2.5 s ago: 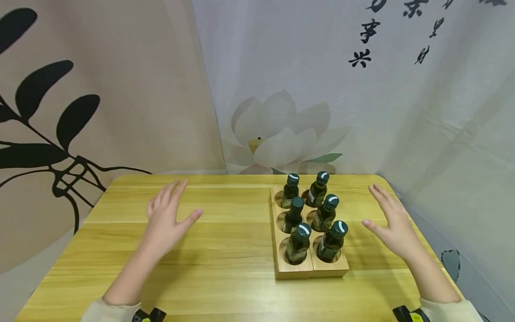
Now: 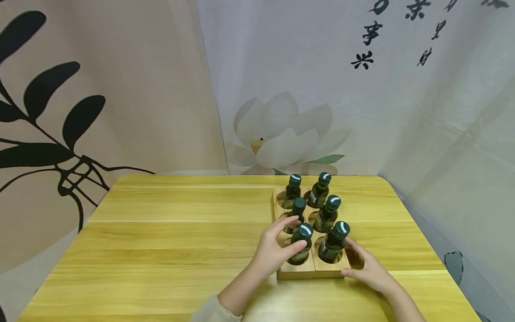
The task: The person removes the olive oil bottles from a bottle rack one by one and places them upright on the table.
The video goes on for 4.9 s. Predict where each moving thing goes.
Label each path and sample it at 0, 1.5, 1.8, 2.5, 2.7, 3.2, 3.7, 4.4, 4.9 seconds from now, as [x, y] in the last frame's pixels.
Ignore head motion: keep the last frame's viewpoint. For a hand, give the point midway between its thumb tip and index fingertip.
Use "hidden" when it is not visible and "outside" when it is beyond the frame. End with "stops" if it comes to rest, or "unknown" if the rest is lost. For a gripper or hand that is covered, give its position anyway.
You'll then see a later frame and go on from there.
square olive oil bottle with white-marked green cap: [300, 245] [298, 238] [297, 232] [279, 211] [273, 204] [261, 191] [258, 187] [258, 199] [258, 205]
left hand: [298, 230] [301, 223] [299, 217] [280, 193] [273, 186] [261, 172] [256, 169] [255, 181] [254, 188]

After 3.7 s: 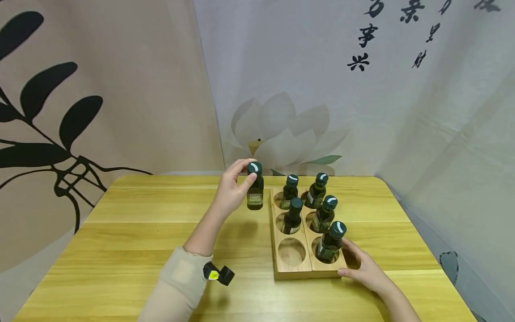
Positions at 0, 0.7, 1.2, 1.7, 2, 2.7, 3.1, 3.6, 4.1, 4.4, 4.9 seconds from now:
square olive oil bottle with white-marked green cap: [255, 187] [256, 199] [256, 206] stops
left hand: [253, 169] [253, 182] [252, 188] [251, 191] [250, 189] [260, 184] [277, 194] [288, 202] [290, 202] [293, 204] [294, 205]

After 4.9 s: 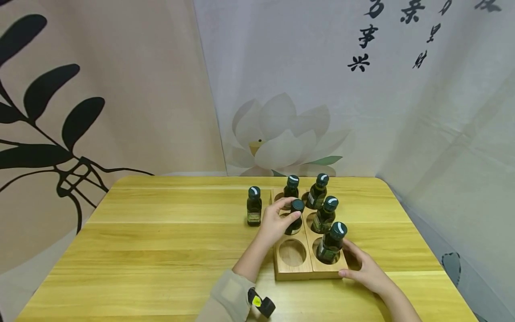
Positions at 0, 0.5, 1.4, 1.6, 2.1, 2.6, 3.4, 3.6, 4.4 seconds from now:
round olive oil bottle with plain green cap: [295, 217] [295, 216] [286, 206] [278, 204] [251, 195] [230, 185] [230, 196] [230, 199] [231, 209]
left hand: [295, 206] [296, 202] [286, 189] [278, 186] [248, 175] [225, 165] [224, 179] [223, 182] [226, 193]

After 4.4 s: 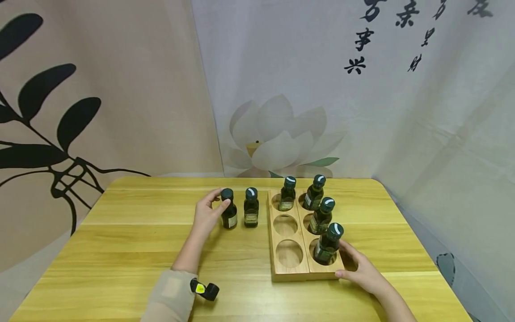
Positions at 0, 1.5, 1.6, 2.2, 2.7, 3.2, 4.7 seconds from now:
left hand: [223, 194] [262, 194] [269, 198] [309, 220] [327, 227] [333, 229] [335, 219]

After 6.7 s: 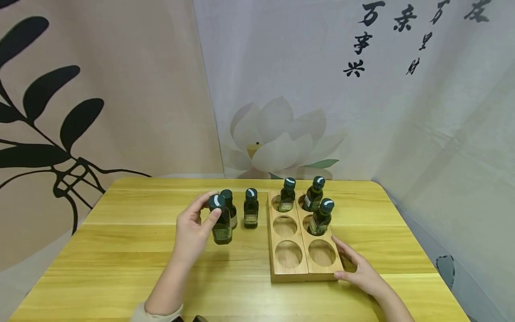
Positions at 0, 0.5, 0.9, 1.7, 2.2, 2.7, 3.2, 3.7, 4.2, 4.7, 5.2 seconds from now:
square olive oil bottle with white-marked green cap: [220, 220] [202, 210] [197, 200] [199, 200] [202, 206] stops
left hand: [216, 201] [194, 190] [189, 180] [192, 181] [195, 189] [195, 192] [193, 186] [206, 179] [247, 190] [286, 204] [312, 203]

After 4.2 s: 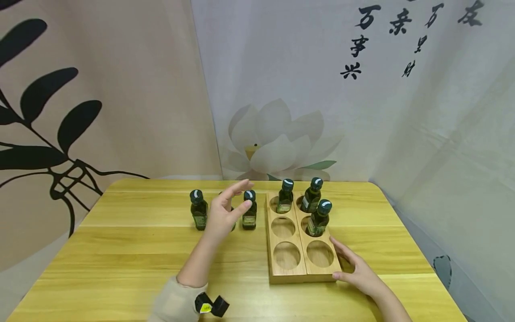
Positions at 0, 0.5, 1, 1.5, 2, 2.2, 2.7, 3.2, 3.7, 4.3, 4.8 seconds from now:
square olive oil bottle with white-marked green cap: [319, 219] [319, 219] [319, 219] [319, 219] [321, 219] [321, 219] [322, 214] [319, 207] [308, 202] [281, 199] [263, 204]
left hand: [245, 191] [284, 204] [310, 203] [321, 203] [324, 203] [324, 204] [327, 197] [324, 188] [313, 182] [285, 179] [266, 184]

